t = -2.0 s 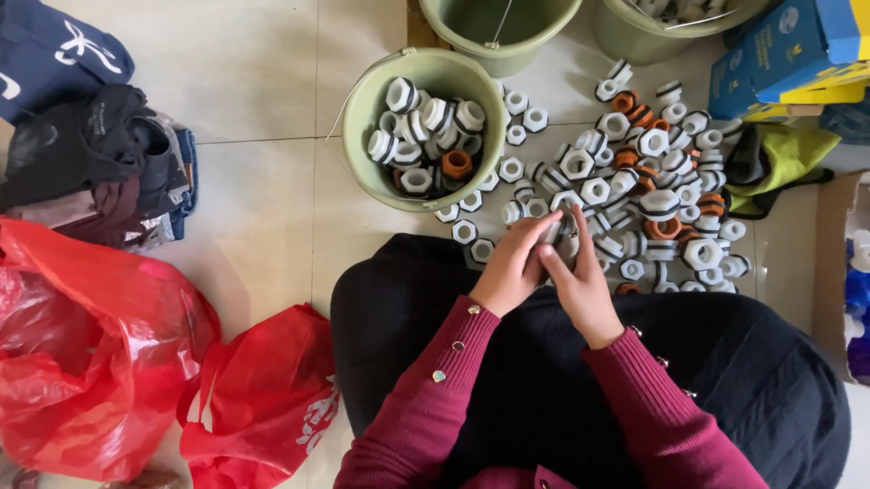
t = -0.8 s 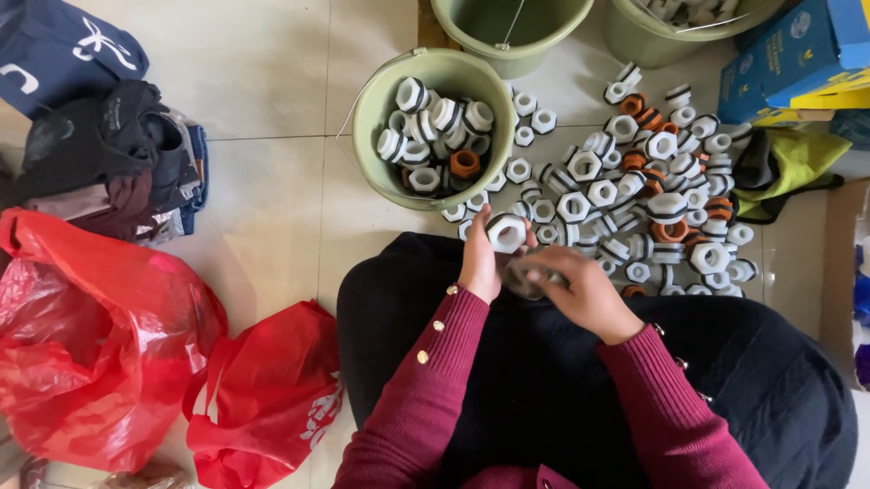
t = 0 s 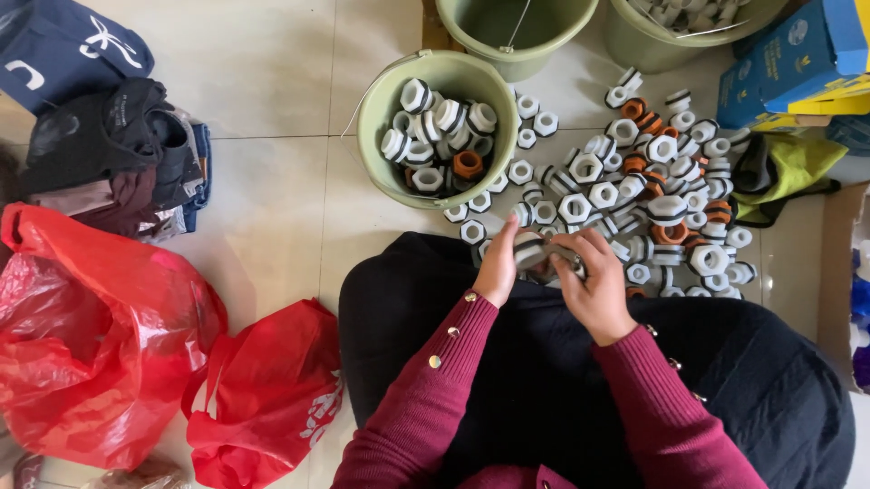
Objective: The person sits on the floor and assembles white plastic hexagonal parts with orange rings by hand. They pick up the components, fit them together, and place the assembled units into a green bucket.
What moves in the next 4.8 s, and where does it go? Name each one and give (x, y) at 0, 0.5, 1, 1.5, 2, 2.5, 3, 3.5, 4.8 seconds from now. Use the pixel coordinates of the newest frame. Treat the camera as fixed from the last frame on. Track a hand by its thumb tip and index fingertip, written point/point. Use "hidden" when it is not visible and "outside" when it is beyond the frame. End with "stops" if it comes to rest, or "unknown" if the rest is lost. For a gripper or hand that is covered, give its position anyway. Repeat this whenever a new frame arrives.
left hand: (504, 216)/(521, 225) (509, 217)/(526, 226) (525, 222)/(533, 245) (531, 211)/(538, 235) (526, 234)/(533, 234) (525, 218)/(534, 236) (523, 219)/(544, 236) (535, 229)/(536, 265) (525, 229)/(534, 250)
right hand: (556, 250)/(552, 241) (560, 252)/(559, 243) (556, 257)/(554, 248) (544, 261)/(545, 250) (558, 250)/(558, 242) (552, 258)/(551, 243) (551, 253)/(551, 240) (538, 267)/(535, 254) (544, 254)/(543, 243)

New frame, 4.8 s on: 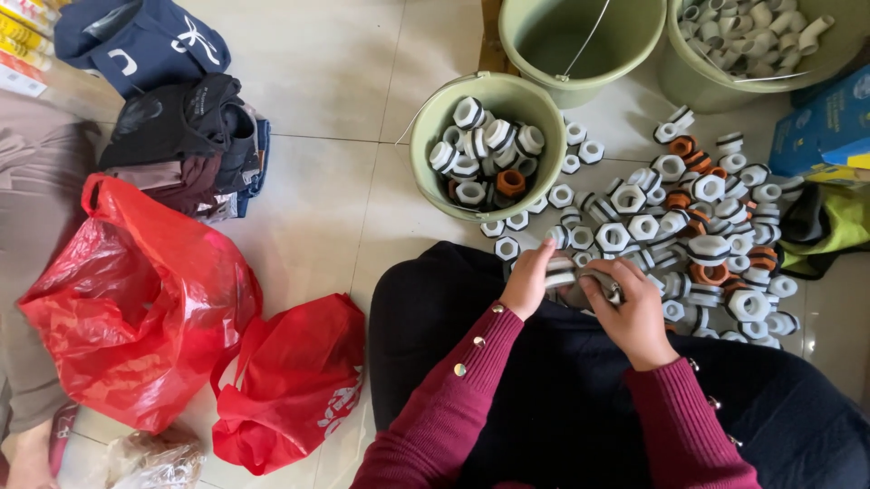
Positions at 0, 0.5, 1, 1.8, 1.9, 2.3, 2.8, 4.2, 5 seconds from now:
gray-brown cloth: (594, 288) (588, 290) (599, 285) (595, 290) (587, 290) (610, 280) (599, 289) (611, 290) (601, 299)
left hand: (567, 246)/(572, 268) (565, 251)/(562, 282) (549, 261)/(559, 240) (560, 243)/(575, 270) (563, 242)/(577, 267) (550, 237)/(569, 248) (561, 243)/(579, 264) (563, 242)/(570, 247) (576, 262)/(594, 265)
right hand: (583, 273)/(584, 262) (580, 283)/(581, 271) (585, 275)/(584, 264) (580, 286)/(583, 270) (571, 291)/(570, 273) (594, 275)/(591, 260) (586, 285)/(585, 269) (599, 280)/(591, 266) (584, 296)/(578, 282)

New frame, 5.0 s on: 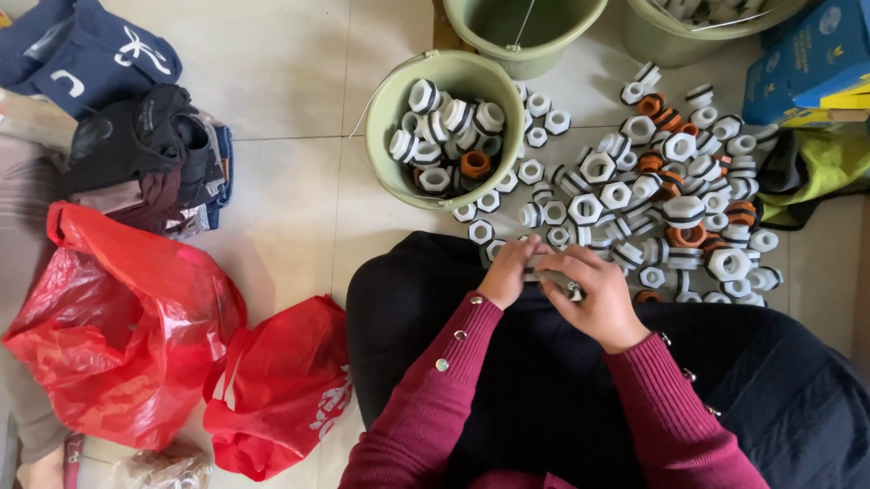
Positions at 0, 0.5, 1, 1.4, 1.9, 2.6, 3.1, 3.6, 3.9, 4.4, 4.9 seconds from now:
white hexagonal fitting with black washer: (531, 264) (519, 236) (541, 252) (536, 243) (537, 252) (539, 251) (537, 250) (519, 228) (528, 226) (543, 225) (543, 227)
gray-brown cloth: (560, 283) (571, 263) (565, 262) (545, 275) (562, 267) (563, 265) (555, 271) (540, 266) (553, 263) (557, 267) (566, 268)
left hand: (538, 245)/(559, 245) (493, 208)/(507, 213) (534, 227)/(549, 230) (526, 221)/(546, 231) (527, 225)/(545, 246) (531, 224)/(550, 245) (532, 224)/(543, 246) (490, 211)/(535, 220) (505, 205)/(531, 231) (525, 229)/(543, 209) (532, 241)/(542, 213)
right hand: (544, 280)/(535, 268) (569, 249)/(565, 239) (557, 251)/(556, 236) (531, 267)/(528, 258) (561, 252)/(552, 247) (558, 247)/(552, 246) (543, 265)/(540, 258) (530, 275)/(526, 258) (543, 251)/(544, 241) (545, 255)/(543, 246) (553, 253)/(556, 246)

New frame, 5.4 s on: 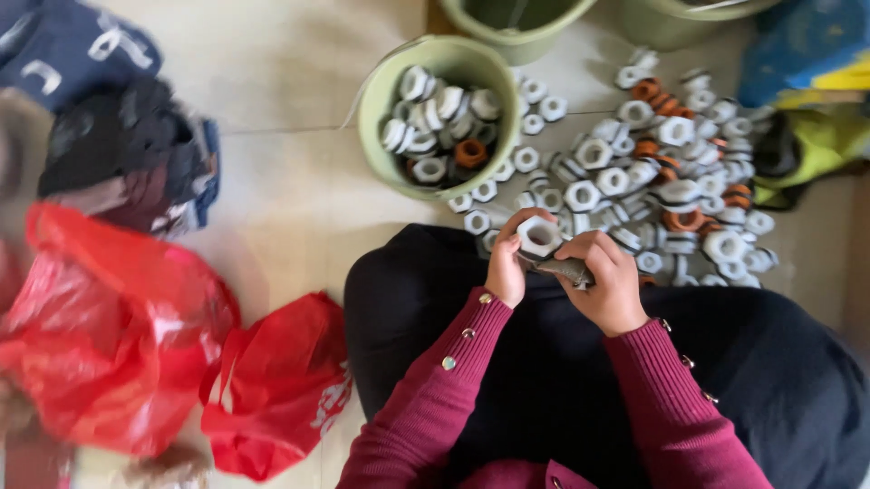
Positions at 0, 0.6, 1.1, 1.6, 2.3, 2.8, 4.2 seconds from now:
white hexagonal fitting with black washer: (538, 238) outside outside outside outside outside (551, 221)
gray-brown cloth: (565, 269) outside outside outside outside outside (567, 220)
left hand: (515, 237)/(547, 217) outside outside outside outside outside (536, 205)/(558, 208)
right hand: (554, 260)/(558, 256) outside outside outside outside outside (560, 252)/(576, 216)

